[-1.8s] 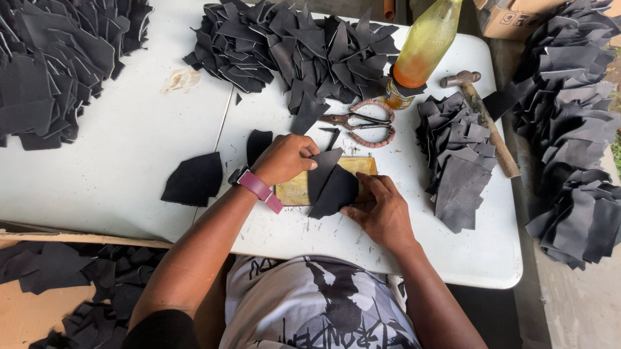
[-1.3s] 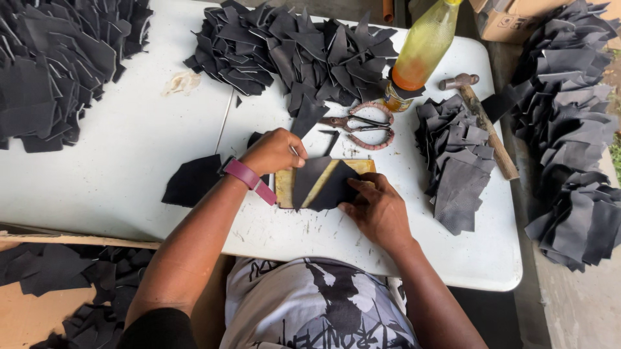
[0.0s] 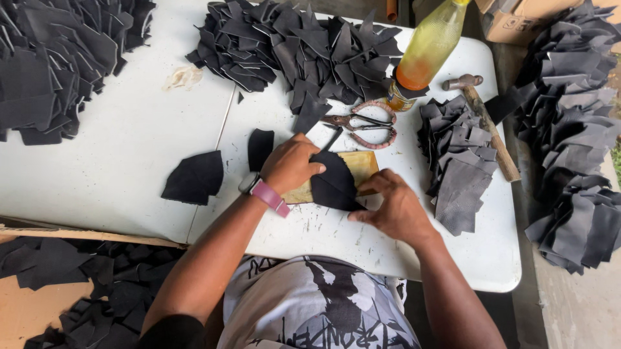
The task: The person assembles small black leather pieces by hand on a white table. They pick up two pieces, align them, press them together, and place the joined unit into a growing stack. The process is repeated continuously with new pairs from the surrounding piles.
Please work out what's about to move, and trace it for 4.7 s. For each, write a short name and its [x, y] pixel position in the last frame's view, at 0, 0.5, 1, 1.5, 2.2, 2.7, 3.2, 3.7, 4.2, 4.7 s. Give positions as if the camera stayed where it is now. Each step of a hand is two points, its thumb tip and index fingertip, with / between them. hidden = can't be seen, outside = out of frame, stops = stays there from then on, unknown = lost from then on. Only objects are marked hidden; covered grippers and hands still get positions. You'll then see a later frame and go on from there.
left hand: [324, 166]/[318, 151] [320, 151]/[313, 145] [314, 156]/[308, 147] [295, 166]/[283, 149] [284, 204]/[277, 160] stops
right hand: [353, 218]/[362, 192] [355, 209]/[360, 194] [353, 206]/[359, 192] [365, 216]/[381, 166] [367, 223]/[384, 177] [367, 224]/[382, 179] [370, 223]/[381, 180] [369, 223]/[381, 182] [367, 185]/[373, 159] [352, 144]/[340, 141]

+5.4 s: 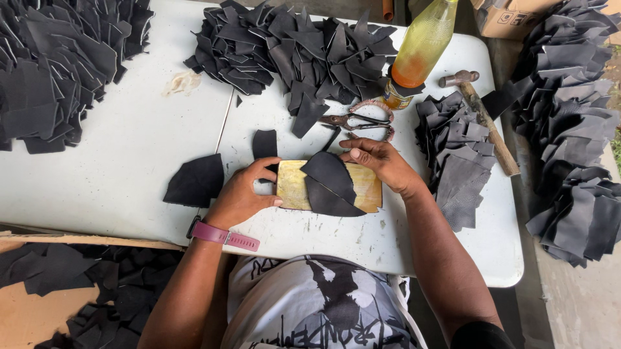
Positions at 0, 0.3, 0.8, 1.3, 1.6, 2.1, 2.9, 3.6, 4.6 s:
left hand: [281, 202]/[279, 159] [280, 196]/[273, 166] [323, 234]/[324, 210] [280, 172]/[293, 140] [294, 147]/[295, 126] [295, 152]/[292, 129] [216, 137]/[253, 113] [314, 224]/[311, 204] [207, 175]/[245, 173]
right hand: [351, 151]/[342, 146] [346, 158]/[340, 147] [336, 187]/[326, 172] [367, 136]/[350, 113] [368, 157]/[353, 127] [362, 161]/[356, 130] [373, 153]/[356, 131] [339, 181]/[333, 163] [372, 147]/[367, 136]

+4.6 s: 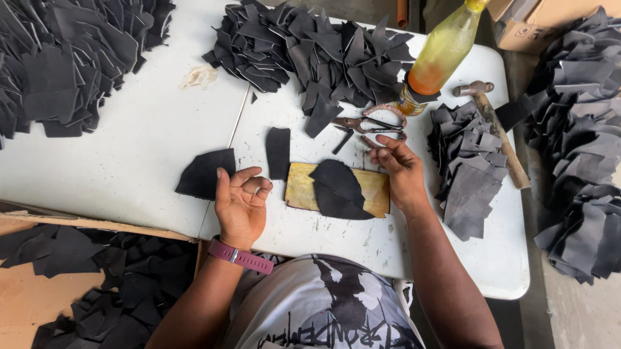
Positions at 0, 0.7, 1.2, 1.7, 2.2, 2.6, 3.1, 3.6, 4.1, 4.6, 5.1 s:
yellowish rectangular board: [338, 190] [338, 190] [338, 190] [338, 190] [338, 190] [338, 190] [338, 190] [338, 190] [355, 191] [349, 198] [343, 200]
triangular black leather piece: [335, 205] [335, 205] [341, 207] [281, 218] [276, 230] stops
rounded black leather piece: [339, 180] [339, 180] [333, 178] [352, 176] [364, 179] [357, 182] [371, 184] [362, 196] [357, 198] stops
narrow black leather strip: [278, 153] [278, 153] [278, 153] [278, 153] [278, 152] [309, 157] [338, 193] [334, 196] [330, 198] stops
left hand: [217, 170]/[254, 170] [295, 194]/[290, 188] [324, 206]/[312, 183] [271, 198]/[272, 190] [284, 147]/[266, 134] [305, 155]/[304, 142] [335, 182]/[336, 164] [333, 184]/[332, 166] [322, 184]/[316, 162] [319, 198]/[318, 174] [321, 196]/[322, 173]
right hand: [381, 152]/[377, 141] [369, 159]/[366, 148] [339, 193]/[341, 174] [359, 167]/[357, 158] [379, 178]/[377, 165] [372, 182]/[372, 175] [385, 183]/[385, 172] [375, 194]/[379, 179] [373, 234]/[386, 179] [373, 230]/[393, 178] [360, 205]/[379, 161]

